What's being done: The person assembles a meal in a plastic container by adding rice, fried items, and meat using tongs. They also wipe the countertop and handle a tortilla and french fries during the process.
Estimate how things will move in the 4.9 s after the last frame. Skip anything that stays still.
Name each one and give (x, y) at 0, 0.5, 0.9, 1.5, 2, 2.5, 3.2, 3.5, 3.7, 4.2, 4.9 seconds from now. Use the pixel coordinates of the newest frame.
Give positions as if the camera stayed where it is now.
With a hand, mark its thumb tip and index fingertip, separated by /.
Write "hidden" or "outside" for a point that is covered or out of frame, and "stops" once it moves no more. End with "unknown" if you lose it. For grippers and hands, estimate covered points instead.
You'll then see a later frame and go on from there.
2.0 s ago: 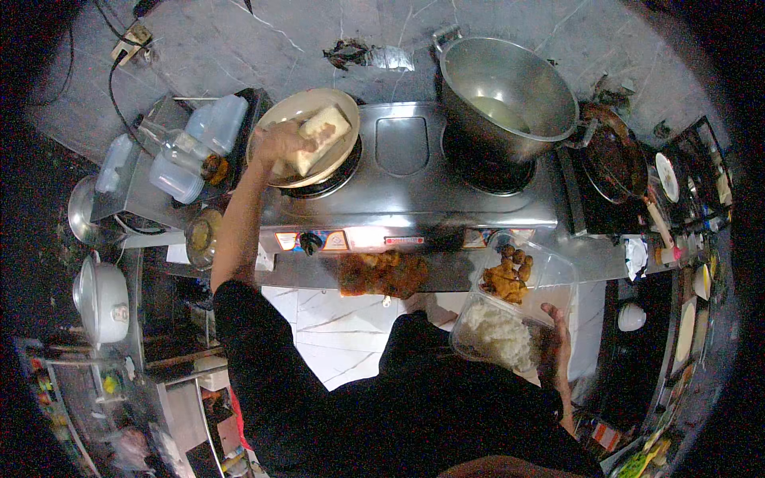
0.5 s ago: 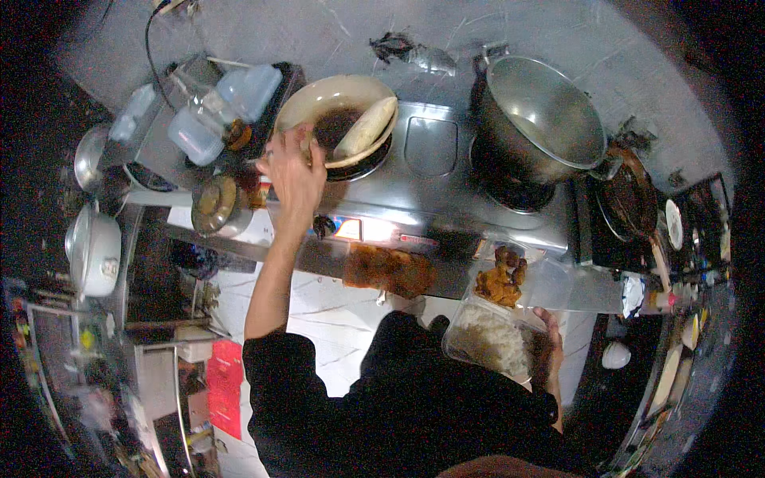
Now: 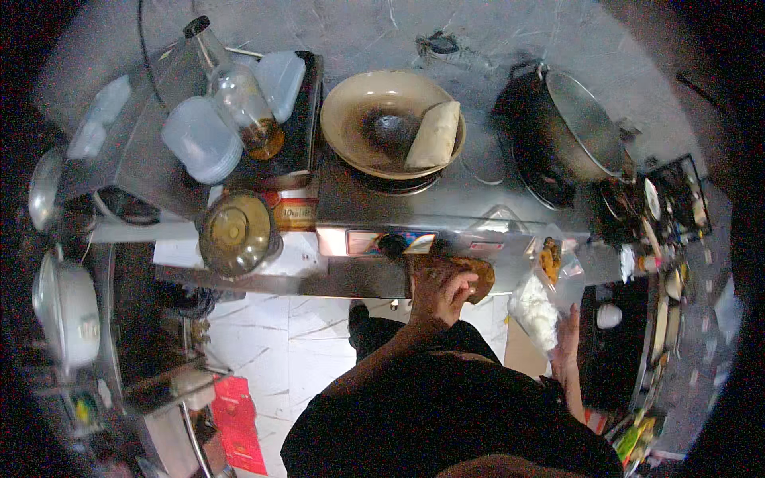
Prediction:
rolled tortilla wrap: (434, 135) (434, 135) (427, 132) (381, 128) (381, 128) hidden hidden hidden hidden hidden hidden
clear plastic meal container with rice: (545, 287) (531, 317) (530, 315) (536, 325) (588, 371) (617, 357) (640, 294) (643, 289) (645, 291) (643, 288) (625, 287)
metal strainer of french fries: hidden hidden hidden hidden hidden (682, 266) (682, 266) (682, 266) (678, 265) (689, 271) (666, 350)
left hand: (470, 288)/(470, 275) (461, 184)/(455, 162) (432, 120)/(422, 95) (508, 283)/(507, 271) (594, 340)/(583, 346) (622, 334)/(615, 339) (639, 280)/(634, 273) (641, 288)/(640, 271) (647, 282)/(639, 276) (643, 278)/(640, 272) (624, 277)/(626, 263)
right hand: (575, 305)/(554, 297) (559, 338)/(548, 330) (557, 337)/(544, 326) (560, 354)/(545, 341) (600, 390)/(590, 382) (628, 374)/(616, 369) (676, 315)/(676, 314) (677, 280)/(673, 282) (668, 266)/(666, 269) (682, 280)/(680, 282) (655, 368)/(651, 369)

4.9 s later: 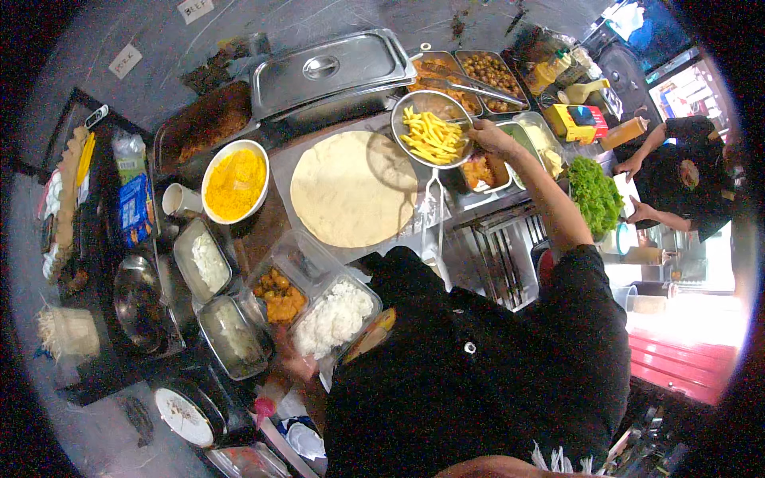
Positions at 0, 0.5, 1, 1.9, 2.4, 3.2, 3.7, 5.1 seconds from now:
clear plastic meal container with rice: (311, 299) (301, 299) (271, 268) (230, 249) (216, 235) (231, 215) (218, 234) (189, 188)
metal strainer of french fries: (433, 130) (418, 126) stops
long metal tongs: (476, 87) (476, 87) (476, 87) (392, 9) (295, 186) (283, 188) (253, 102) (237, 37)
left hand: (305, 341)/(276, 328) (283, 334)/(277, 324) (235, 326)/(241, 317) (192, 288)/(207, 266) (180, 266)/(193, 246) (180, 247)/(201, 223) (175, 270)/(195, 248) (149, 227)/(166, 208)
right hand: (465, 136)/(461, 136) (470, 110)/(471, 102) (486, 95)/(477, 81) (439, 20)/(433, 23) (332, 162)/(294, 165) (340, 141)/(288, 160) (294, 70)/(263, 69) (248, 33)/(240, 25)

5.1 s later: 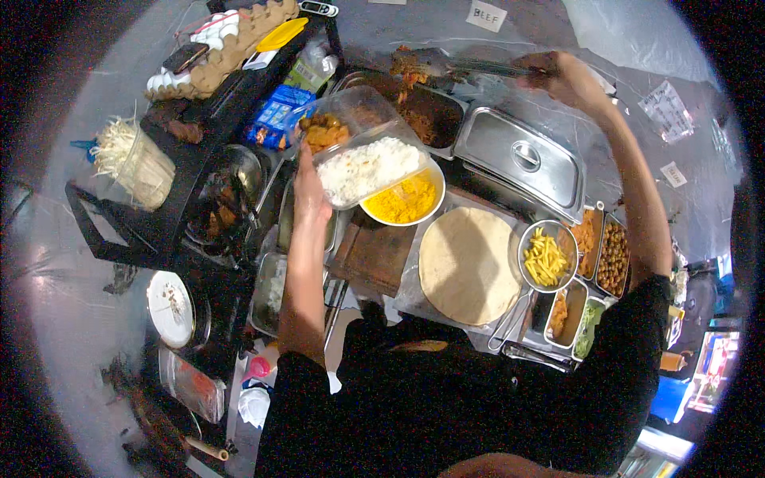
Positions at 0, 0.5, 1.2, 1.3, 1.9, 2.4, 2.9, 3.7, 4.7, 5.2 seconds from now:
clear plastic meal container with rice: (359, 146) (366, 138) (368, 131) (370, 129) (333, 145) (325, 150) (350, 119) (366, 120) (358, 120) (322, 141)
long metal tongs: (496, 69) (463, 113) (464, 132) (466, 122) (478, 113) (466, 115) (498, 56) (475, 79) (486, 65) (450, 106)
left hand: (299, 144)/(322, 140) (306, 136)/(329, 130) (310, 127)/(337, 122) (310, 125)/(338, 120) (279, 154)/(298, 143) (269, 159)/(292, 147) (300, 119)/(318, 113) (310, 121)/(333, 112) (302, 123)/(323, 118) (268, 153)/(291, 141)
right hand: (517, 86)/(512, 68) (509, 124)/(493, 92) (514, 137)/(494, 106) (515, 142)/(495, 109) (479, 121)/(490, 108) (468, 119)/(474, 107) (521, 72)/(517, 57) (516, 85)/(500, 61) (517, 79)/(508, 62) (452, 109)/(453, 103)

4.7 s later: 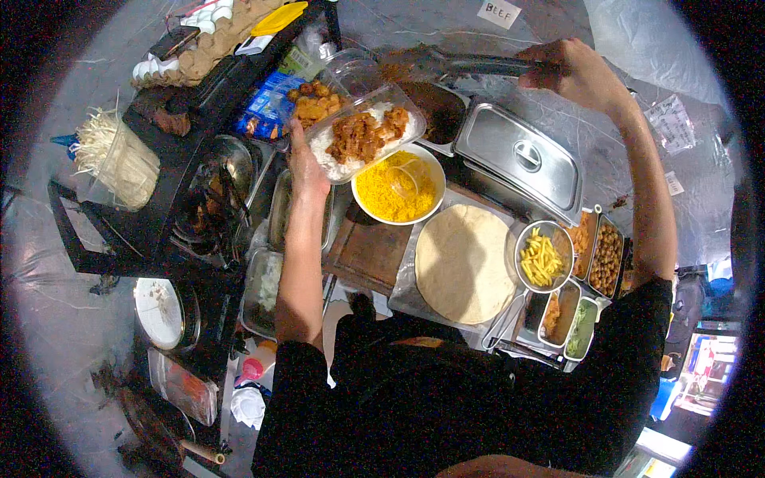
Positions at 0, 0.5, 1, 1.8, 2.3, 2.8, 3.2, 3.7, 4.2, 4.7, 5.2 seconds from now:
clear plastic meal container with rice: (353, 116) (315, 138) (315, 136) (364, 105) (366, 105) (365, 108) (358, 112) (364, 114) (364, 114) (358, 117) (361, 123)
long metal tongs: (496, 66) (449, 104) (468, 106) (520, 62) (510, 72) (495, 91) (502, 98) (485, 99) (485, 97) (487, 101) (489, 106)
left hand: (293, 118)/(315, 112) (257, 151)/(281, 137) (262, 145)/(283, 132) (311, 104)/(322, 99) (308, 110)/(331, 98) (303, 106)/(326, 97) (296, 115)/(320, 105) (302, 115)/(326, 104) (301, 114)/(326, 105) (294, 119)/(318, 110) (298, 119)/(323, 111)
right hand: (528, 83)/(519, 64) (451, 107)/(452, 100) (473, 108)/(476, 101) (553, 78)/(552, 61) (543, 92)/(540, 65) (522, 100)/(516, 78) (533, 108)/(529, 89) (510, 106)/(504, 85) (513, 101)/(505, 79) (518, 110)/(511, 88) (521, 112)/(509, 92)

